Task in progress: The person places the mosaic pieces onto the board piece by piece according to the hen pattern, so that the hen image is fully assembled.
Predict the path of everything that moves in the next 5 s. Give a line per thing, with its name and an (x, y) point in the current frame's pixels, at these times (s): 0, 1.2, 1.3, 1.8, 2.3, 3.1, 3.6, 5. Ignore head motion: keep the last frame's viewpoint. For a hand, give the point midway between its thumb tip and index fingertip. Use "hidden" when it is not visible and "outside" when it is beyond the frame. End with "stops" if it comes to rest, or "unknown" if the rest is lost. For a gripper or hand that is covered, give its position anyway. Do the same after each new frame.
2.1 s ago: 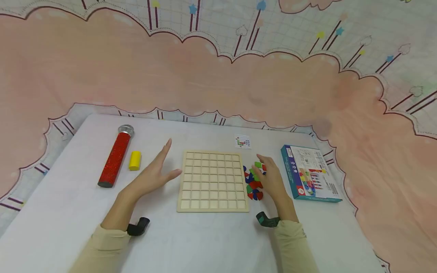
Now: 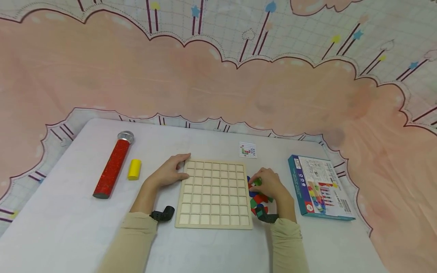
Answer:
red triangle mosaic piece: hidden hidden hidden (251, 184) (251, 184) (250, 178) (229, 171) (192, 177)
right hand: (244, 187) (244, 186) (245, 185) (244, 185) (245, 185) (242, 179) (223, 172) (188, 176)

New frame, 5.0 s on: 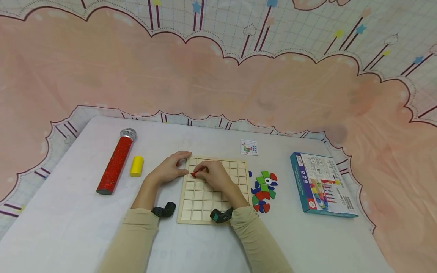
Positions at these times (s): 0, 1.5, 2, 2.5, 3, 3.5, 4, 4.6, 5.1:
red quarter-circle mosaic piece: (274, 177) (274, 177) (274, 177) (274, 177) (274, 177) (274, 177) (274, 176) (276, 173) (273, 166)
right hand: (190, 173) (188, 176) (189, 176) (190, 176) (216, 164) (261, 164) (266, 172) (267, 174) (264, 166)

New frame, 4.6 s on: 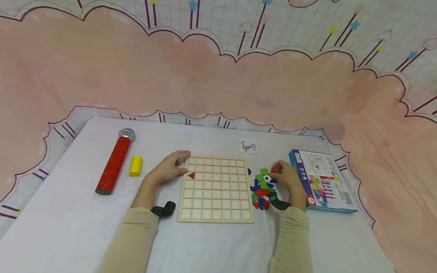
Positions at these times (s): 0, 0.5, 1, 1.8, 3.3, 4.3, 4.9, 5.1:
red quarter-circle mosaic piece: (274, 171) (271, 163) (250, 162) (204, 162) (200, 168) stops
right hand: (266, 172) (263, 164) (244, 163) (200, 160) (196, 166) stops

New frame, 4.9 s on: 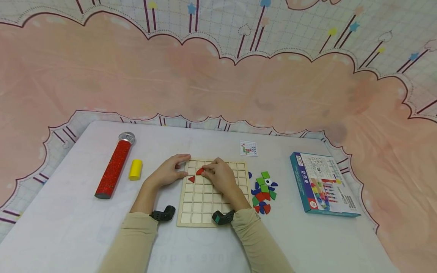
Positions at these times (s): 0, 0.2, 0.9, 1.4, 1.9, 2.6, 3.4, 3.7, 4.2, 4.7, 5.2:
white square eye tile: (268, 182) (268, 182) (268, 182) (268, 182) (268, 182) (269, 181) (269, 179) (269, 179) (253, 167) (214, 168) (201, 175)
right hand: (197, 170) (197, 170) (197, 170) (224, 161) (260, 172) (263, 179) (261, 180) (262, 179) (247, 166) (210, 167) (196, 174)

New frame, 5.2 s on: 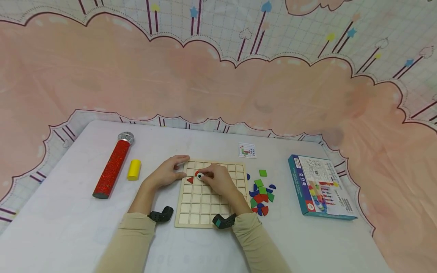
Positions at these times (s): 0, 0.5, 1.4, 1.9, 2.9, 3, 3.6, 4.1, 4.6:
right hand: (194, 175) (193, 179) (191, 179) (193, 178) (194, 180) (194, 180) (194, 178) (195, 176) (209, 166)

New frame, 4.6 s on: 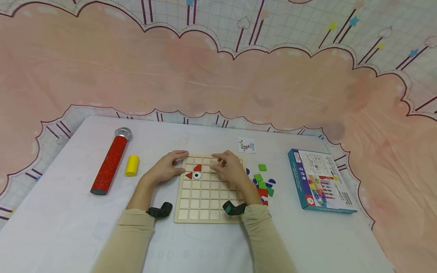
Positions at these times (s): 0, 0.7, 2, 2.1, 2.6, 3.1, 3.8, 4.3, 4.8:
green square mosaic piece: (262, 168) (262, 168) (260, 166) (258, 165) (236, 162) (207, 175) (196, 183) stops
right hand: (207, 161) (259, 165) (256, 166) (254, 165) (231, 164) (202, 177) (192, 184) stops

